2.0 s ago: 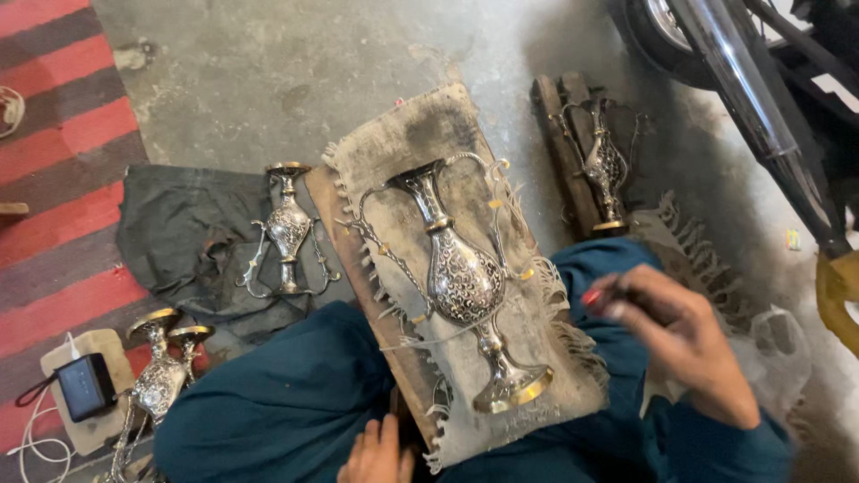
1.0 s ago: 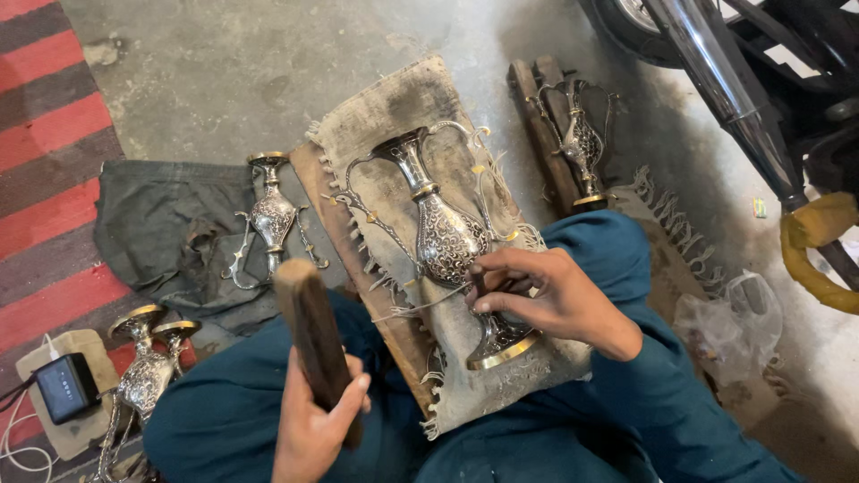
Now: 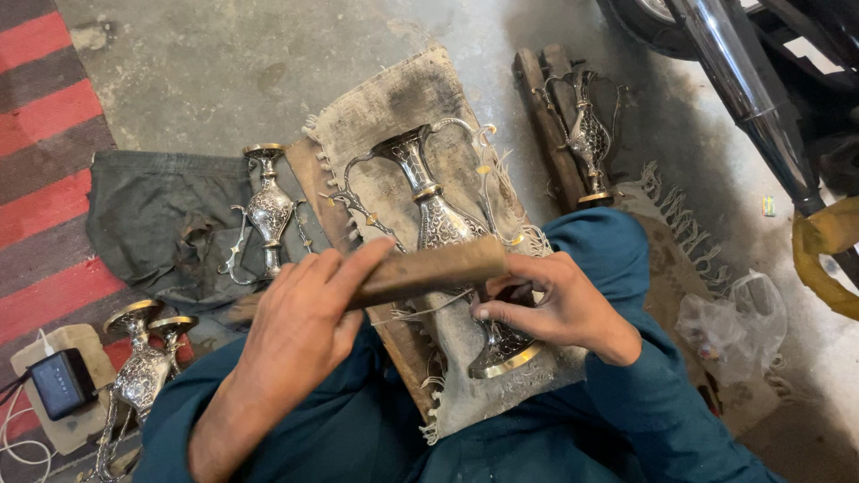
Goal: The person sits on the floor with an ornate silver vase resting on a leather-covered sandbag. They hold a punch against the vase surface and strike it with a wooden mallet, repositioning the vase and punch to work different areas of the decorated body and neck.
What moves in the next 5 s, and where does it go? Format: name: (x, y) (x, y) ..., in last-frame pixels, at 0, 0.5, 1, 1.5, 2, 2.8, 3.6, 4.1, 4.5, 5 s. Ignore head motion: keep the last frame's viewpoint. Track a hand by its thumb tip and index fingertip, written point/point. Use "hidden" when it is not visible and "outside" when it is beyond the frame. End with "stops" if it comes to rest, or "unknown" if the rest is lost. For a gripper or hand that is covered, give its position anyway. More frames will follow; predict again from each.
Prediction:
wooden mallet stick: (376, 283) (370, 256) (372, 275) (371, 266) (369, 275) (347, 272) (307, 346) (337, 320) (353, 317) (284, 361)
small metal punch with red part: (482, 295) (478, 288) (476, 291) (470, 290) (469, 292) stops
left hand: (361, 318)/(382, 236) (364, 299)/(372, 225) (356, 306)/(370, 238) (354, 304)/(372, 245) (356, 301)/(371, 237) (329, 295)/(349, 240) (375, 364)/(352, 330) (362, 342)/(344, 311) (353, 344)/(345, 279) (360, 369)/(323, 319)
right hand: (482, 319)/(470, 279) (480, 315)/(474, 276) (473, 314)/(471, 283) (475, 313)/(463, 276) (472, 316)/(467, 286) (477, 312)/(463, 280) (471, 318)/(446, 291) (472, 320)/(448, 282) (469, 318)/(448, 286) (475, 314)/(453, 282)

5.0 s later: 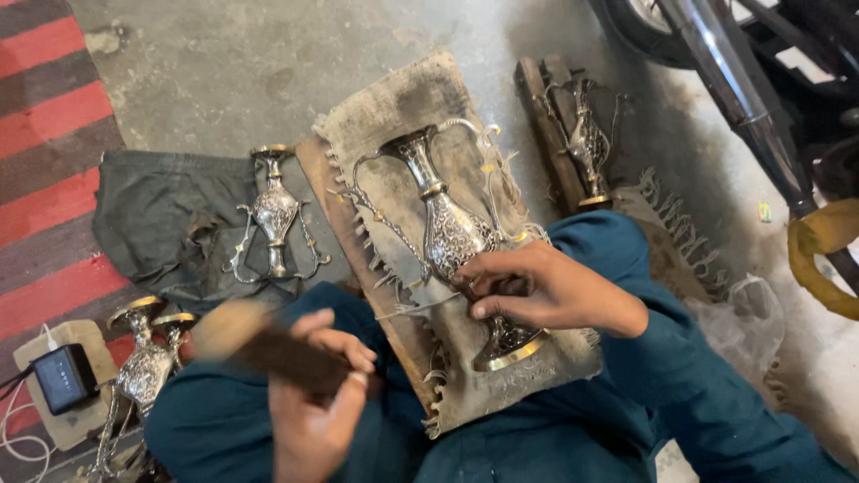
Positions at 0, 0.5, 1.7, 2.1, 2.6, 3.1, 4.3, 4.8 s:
wooden mallet stick: (289, 356) (345, 341) (382, 340) (379, 336) (341, 341) (375, 335) (346, 333) (270, 431)
small metal punch with red part: (466, 288) (453, 300) (450, 309) (448, 307) (445, 309) (447, 307) (444, 308) (468, 297)
left hand: (363, 365)/(327, 315) (377, 371)/(361, 345) (387, 367)/(361, 313) (381, 363)/(357, 314) (375, 364)/(356, 314) (373, 365)/(358, 313) (361, 365)/(341, 312) (372, 394)/(311, 360)
right hand: (478, 311)/(456, 279) (467, 326)/(450, 300) (465, 333)/(443, 305) (467, 328)/(441, 302) (464, 328)/(439, 303) (466, 325)/(438, 299) (463, 325)/(435, 299) (485, 323)/(462, 295)

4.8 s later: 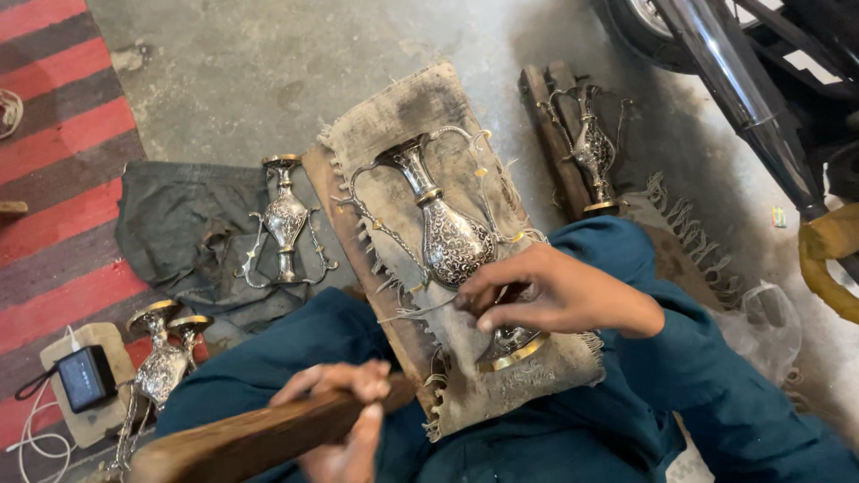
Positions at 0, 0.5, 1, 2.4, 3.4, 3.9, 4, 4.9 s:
wooden mallet stick: (275, 432) (363, 355) (379, 346) (363, 337) (355, 337) (390, 339) (367, 337) (311, 450)
small metal punch with red part: (470, 303) (448, 313) (453, 316) (453, 317) (453, 316) (455, 319) (464, 305) (543, 235)
left hand: (375, 398)/(316, 363) (394, 393)/(378, 367) (397, 386)/(373, 338) (386, 367)/(369, 316) (385, 360)/(367, 311) (385, 370)/(371, 318) (383, 368)/(361, 329) (369, 450)/(324, 428)
right hand: (486, 329)/(464, 301) (466, 337)/(444, 307) (470, 341)/(450, 310) (470, 337)/(445, 308) (470, 334)/(446, 311) (478, 335)/(450, 316) (480, 327)/(451, 308) (549, 253)/(538, 236)

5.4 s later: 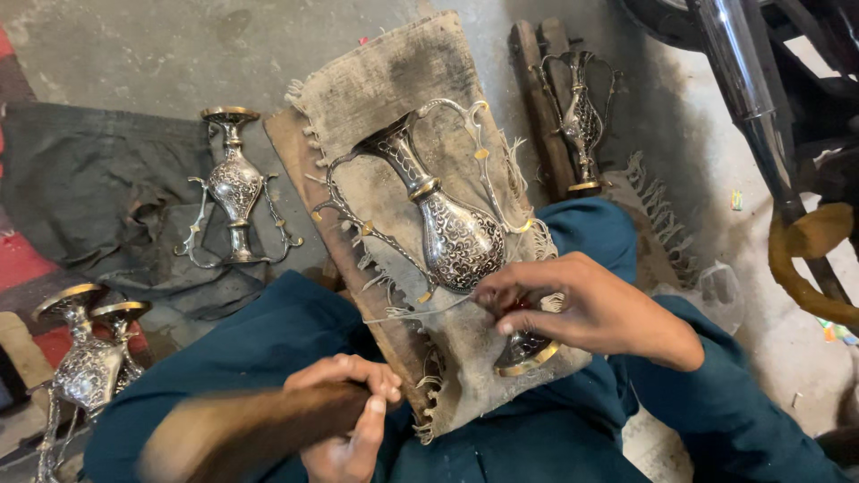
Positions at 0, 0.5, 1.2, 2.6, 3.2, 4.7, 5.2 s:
ornate silver two-handled vase: (459, 239) (459, 239) (459, 239) (459, 239) (459, 239) (459, 239) (424, 229)
wooden mallet stick: (268, 423) (374, 360) (377, 335) (346, 335) (337, 335) (401, 412) (401, 412)
small metal punch with red part: (493, 301) (483, 309) (477, 312) (472, 308) (468, 310) (534, 191) (522, 220)
thin gray string: (429, 311) (429, 311) (429, 311) (429, 311) (429, 311) (429, 311) (483, 278)
left hand: (375, 401)/(333, 362) (388, 396)/(371, 351) (379, 374)/(357, 313) (376, 373)/(345, 330) (362, 356)/(327, 305) (314, 342)/(295, 294) (353, 95)/(342, 85)
right hand: (506, 330)/(479, 293) (495, 338)/(470, 302) (493, 336)/(467, 304) (492, 329)/(465, 298) (484, 329)/(457, 299) (513, 200)/(508, 190) (496, 237)/(500, 226)

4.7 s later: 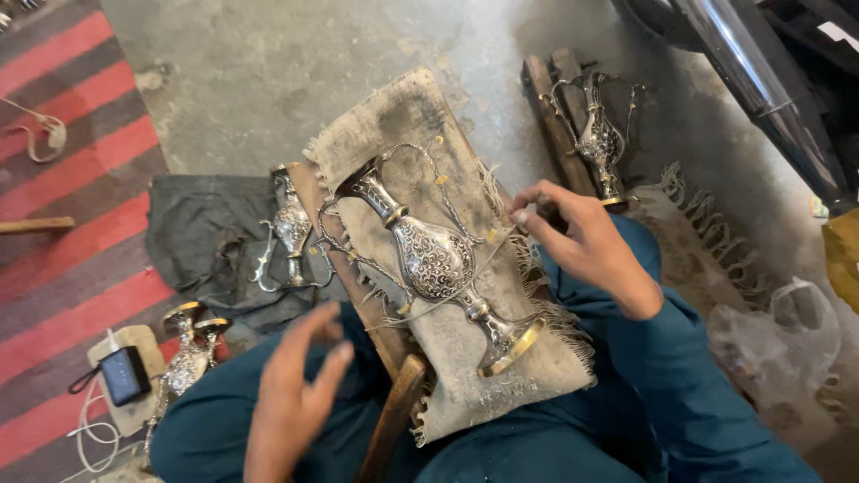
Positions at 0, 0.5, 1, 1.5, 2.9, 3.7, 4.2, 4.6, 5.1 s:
ornate silver two-handled vase: (431, 258) (421, 251) (409, 264) (376, 283) (433, 237) (433, 237) (437, 274) (442, 276) (444, 277)
small metal punch with red part: (542, 211) (537, 240) (526, 236) (558, 246) (578, 353) hidden hidden hidden (531, 203)
thin gray string: (447, 301) (451, 286) (425, 294) hidden (507, 443) (429, 229) (437, 207) (427, 202) (406, 191)
left hand: (344, 353)/(329, 311) (370, 144)/(364, 137) (275, 143)/(257, 127) (222, 233)/(196, 169) (472, 402)/(455, 380) (347, 205)/(340, 194) (395, 185)/(405, 174) (406, 184)/(416, 172) (407, 195)/(409, 167)
right hand: (520, 221)/(519, 212) (511, 257)/(516, 247) (491, 244)/(488, 235) (522, 247)/(520, 244) (547, 381)/(542, 366) (485, 141)/(475, 147) (476, 219)/(468, 204) (474, 196)/(472, 179) (523, 208)/(524, 195)

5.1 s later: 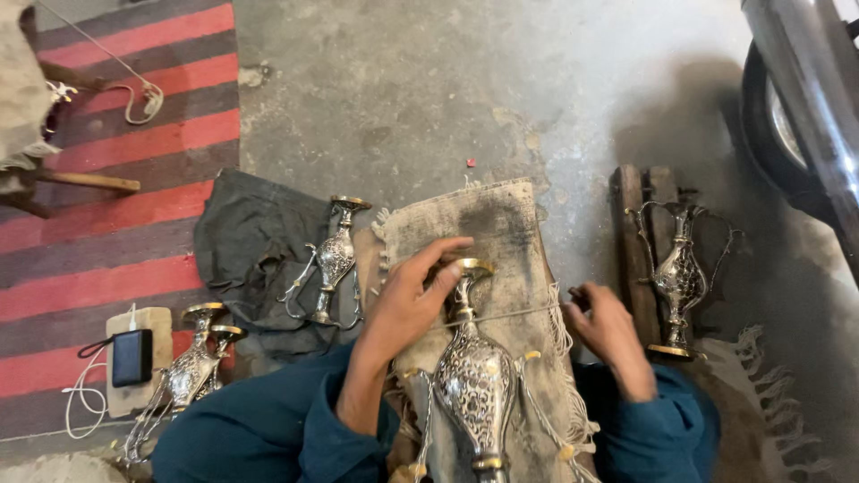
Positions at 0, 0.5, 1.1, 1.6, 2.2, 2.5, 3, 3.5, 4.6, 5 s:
wooden mallet stick: (381, 473) (381, 473) (359, 466) (291, 370) (364, 290) (365, 285) (355, 279) (370, 271) (371, 277) (354, 293)
small metal punch with red part: (578, 298) (556, 263) (474, 260) (466, 260) (492, 264) (490, 266) (487, 265) (482, 264) (486, 265) hidden
left hand: (459, 271)/(469, 241) (361, 364)/(366, 339) outside/(350, 467) (339, 415)/(311, 373) (333, 314)/(362, 238) (328, 307)/(362, 236) (323, 300)/(350, 233) (346, 308)/(338, 236) (335, 302)/(347, 240) (325, 307)/(350, 254)
right hand: (569, 300)/(574, 287) (563, 271)/(555, 245) (476, 271)/(469, 247) (470, 270)/(461, 242) (466, 273)/(461, 248) (464, 273)/(459, 251) (464, 276)/(456, 256) (471, 274)/(465, 262) (474, 276)/(467, 258) (479, 276)/(470, 259)

